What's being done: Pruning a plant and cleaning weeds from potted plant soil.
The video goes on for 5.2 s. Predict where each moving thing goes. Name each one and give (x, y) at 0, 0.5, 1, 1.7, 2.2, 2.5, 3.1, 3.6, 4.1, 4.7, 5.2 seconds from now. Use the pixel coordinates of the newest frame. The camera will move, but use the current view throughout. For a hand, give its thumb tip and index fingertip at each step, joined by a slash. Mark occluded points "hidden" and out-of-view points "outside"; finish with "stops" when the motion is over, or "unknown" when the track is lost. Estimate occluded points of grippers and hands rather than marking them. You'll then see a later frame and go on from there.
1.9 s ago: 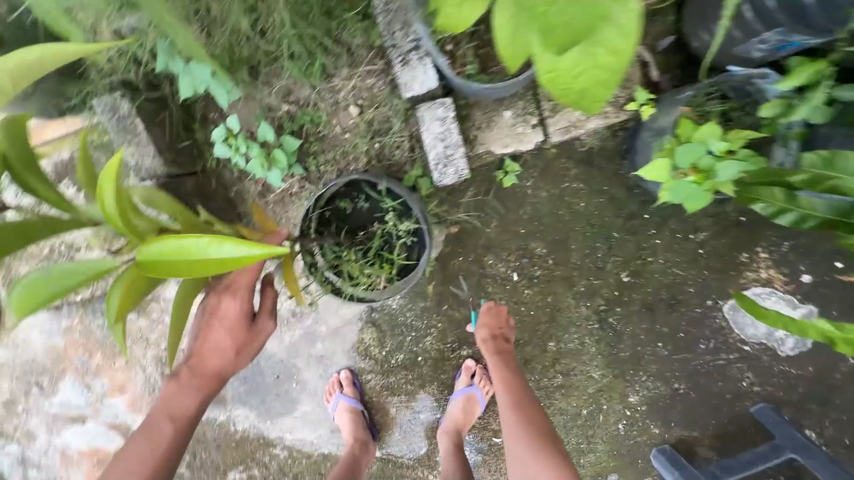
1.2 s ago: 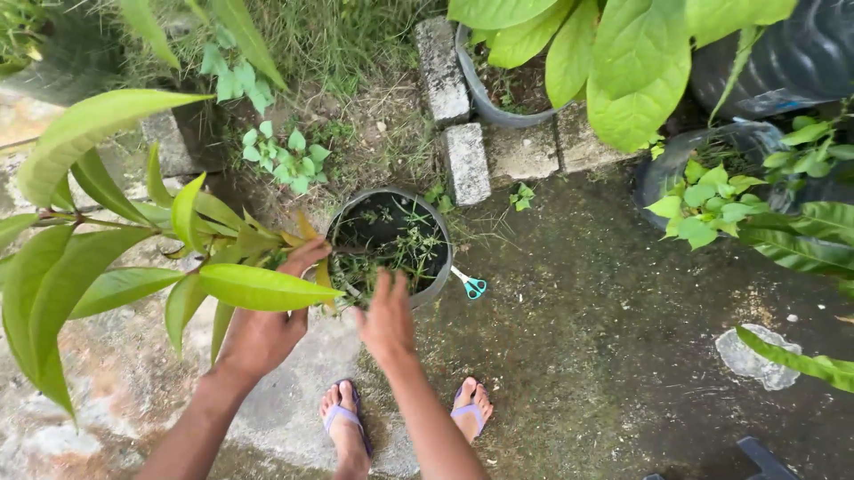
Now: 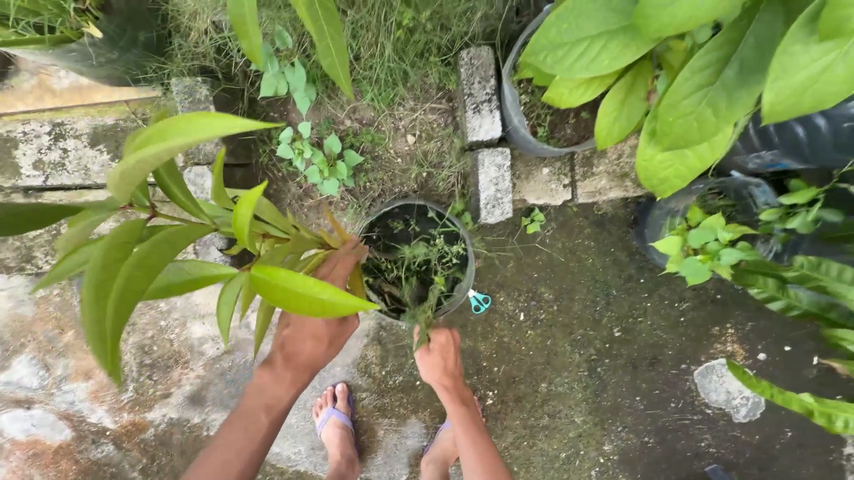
potted sapling with long green leaves: (274, 247) (264, 245) (270, 255) (264, 258) (258, 256) (267, 249) (265, 254) (254, 261) (250, 258) (243, 261) (242, 265)
bunch of weeds with soil on the roots: (427, 293) (451, 274) (447, 269) (440, 256) (464, 276) (507, 227) (445, 248) (412, 288) (462, 250) (401, 326) (527, 191)
left hand: (349, 292)/(362, 247) (356, 301)/(362, 253) (354, 329)/(353, 276) (356, 308)/(356, 266) (349, 310)/(354, 268) (355, 303)/(354, 256) (349, 304)/(350, 245) (346, 306)/(338, 247) (345, 305)/(340, 251) (339, 305)/(335, 249) (345, 311)/(334, 253)
right hand: (422, 325)/(418, 345) (441, 294)/(430, 324) (427, 296)/(423, 312) (438, 270)/(433, 289) (444, 263)/(453, 271) (477, 206)/(471, 223) (426, 254)/(425, 275) (396, 321)/(401, 301) (433, 235)/(429, 281) (393, 335)/(384, 365) (468, 165)/(466, 219)

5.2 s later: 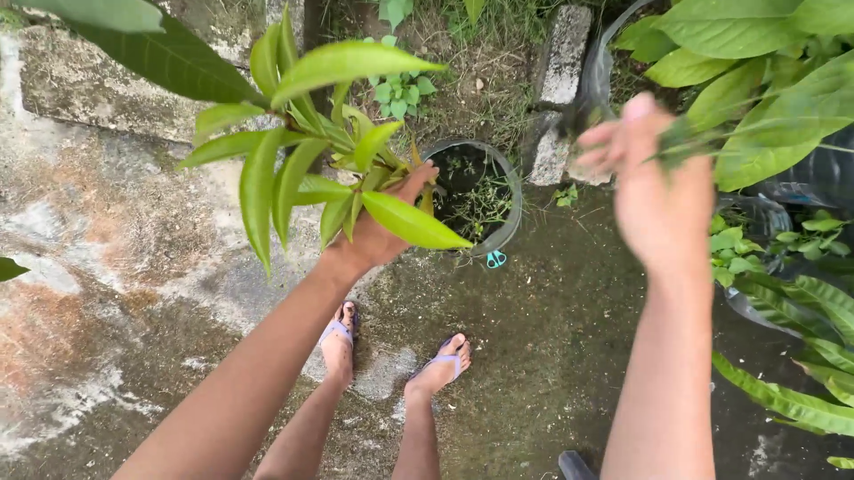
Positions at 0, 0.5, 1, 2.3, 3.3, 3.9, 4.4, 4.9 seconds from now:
bunch of weeds with soil on the roots: (670, 144) (456, 277) (474, 312) (444, 274) (438, 271) (633, 145) (444, 267) (488, 229)
left hand: (420, 226)/(429, 168) (415, 221)/(431, 172) (407, 226)/(420, 172) (414, 222)/(424, 171) (402, 225)/(414, 202) (413, 222)/(415, 174) (406, 222)/(420, 172) (419, 231)/(429, 207)
right hand: (625, 107)/(587, 160) (436, 272)/(421, 284) (445, 308)/(436, 280) (440, 282)/(444, 284) (431, 279)/(435, 282) (647, 160)/(633, 165) (432, 284)/(436, 285) (508, 223)/(493, 231)

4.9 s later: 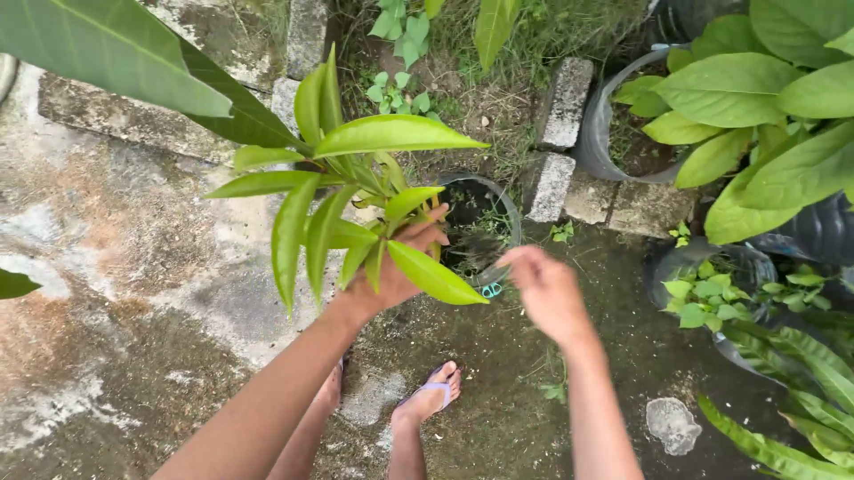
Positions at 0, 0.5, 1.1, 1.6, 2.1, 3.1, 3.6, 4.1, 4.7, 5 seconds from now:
potted sapling with long green leaves: (367, 189) (348, 171) (345, 184) (352, 191) (359, 228) (391, 174) (388, 168) (390, 174) stops
bunch of weeds with soil on the roots: (494, 263) (508, 228) (624, 189) (438, 316) (447, 300) hidden (482, 270) (539, 237) (473, 271) (557, 180)
left hand: (426, 260)/(438, 238) (422, 259)/(437, 201) (424, 254)/(438, 221) (424, 262)/(435, 238) (438, 284)/(434, 243) (437, 264)/(455, 231) (425, 259)/(428, 229) (429, 255)/(423, 223) (434, 264)/(431, 228) (440, 268)/(440, 233)
right hand: (514, 258)/(498, 264) (519, 217)/(492, 245) (638, 183)/(617, 195) (431, 322)/(433, 327) (454, 315)/(448, 307) (481, 263)/(467, 250) (498, 273)/(502, 282) (547, 249)/(551, 239) (481, 274)/(484, 271) (565, 200)/(558, 205)

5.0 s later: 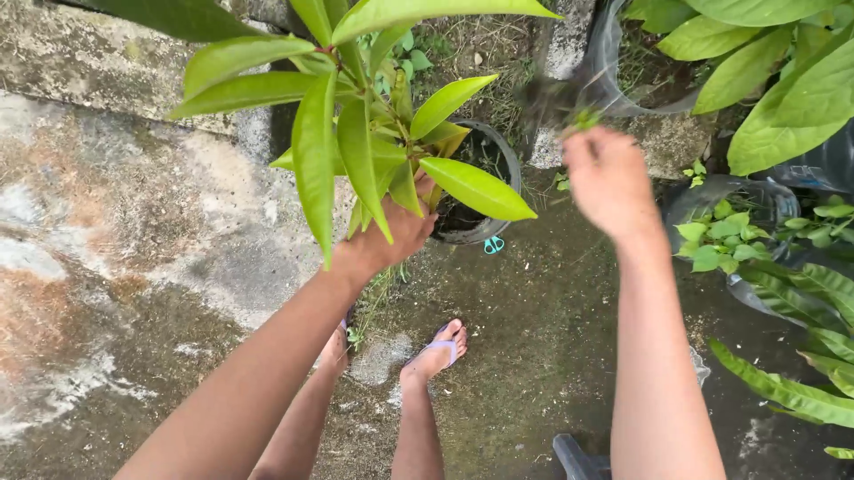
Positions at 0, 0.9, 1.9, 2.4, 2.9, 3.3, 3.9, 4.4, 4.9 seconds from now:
potted sapling with long green leaves: (380, 127) (388, 121) (382, 128) (382, 124) (384, 126) (392, 121) (385, 133) (367, 121) (357, 128)
bunch of weeds with soil on the roots: (566, 113) (581, 101) (595, 83) (463, 229) (478, 229) (471, 231) (461, 235) (515, 152) (553, 114)
left hand: (438, 224)/(437, 185) (388, 171)/(423, 156) (393, 172)/(416, 163) (390, 172)/(413, 159) (391, 179)/(422, 165) (390, 171)/(422, 159) (417, 212)/(425, 182) (422, 222)/(439, 177) (420, 221)/(438, 180)
right hand: (574, 136)/(566, 144) (583, 131)/(568, 153) (573, 134)/(559, 146) (474, 245)/(478, 248) (490, 231)/(505, 223) (535, 198)/(541, 194) (467, 236)/(479, 238) (502, 191)/(508, 190) (554, 128)/(561, 146)

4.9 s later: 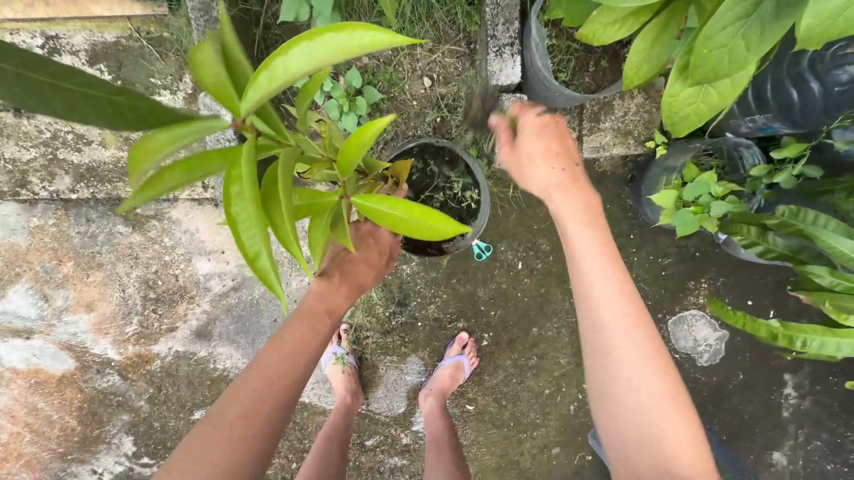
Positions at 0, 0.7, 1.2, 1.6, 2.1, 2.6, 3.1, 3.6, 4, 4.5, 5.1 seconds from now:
potted sapling with long green leaves: (314, 163) (310, 173) (304, 166) (299, 172) (308, 166) (311, 171) (311, 175) (303, 175) (296, 183) (297, 178) (303, 171)
bunch of weeds with soil on the roots: (488, 113) (458, 237) (481, 136) (438, 253) (448, 261) (462, 280) (491, 232) (487, 185) (477, 257) (430, 264) (431, 277)
left hand: (391, 237)/(399, 195) (389, 242)/(399, 201) (389, 235)/(396, 192) (378, 239)/(391, 206) (384, 242)/(392, 207) (355, 214)/(379, 194) (380, 241)/(389, 208) (385, 243)/(393, 201) (384, 253)/(391, 214) (382, 255)/(392, 214) (383, 245)/(392, 206)
right hand: (492, 126)/(504, 140) (467, 250)/(468, 239) (493, 137)/(491, 165) (447, 253)/(458, 260) (455, 277)/(457, 274) (466, 301)/(471, 293) (504, 229)/(505, 242) (492, 213)/(489, 211) (473, 270)/(475, 267) (436, 286)/(441, 249) (434, 316)/(433, 303)

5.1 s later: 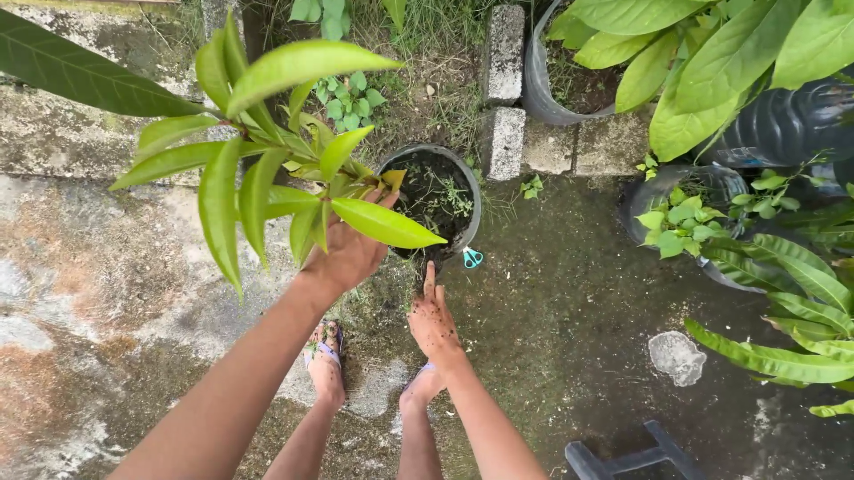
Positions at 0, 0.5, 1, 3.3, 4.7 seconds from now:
potted sapling with long green leaves: (304, 163) (290, 171) (295, 169) (346, 248) hidden
bunch of weeds with soil on the roots: (422, 277) (417, 266) (456, 202) (433, 416) outside
left hand: (378, 241)/(389, 204) (374, 246)/(385, 206) (377, 248)/(386, 208) (423, 440)/(435, 433) outside
right hand: (422, 316)/(421, 303) (409, 289)/(410, 285) (455, 226)/(446, 223) unknown

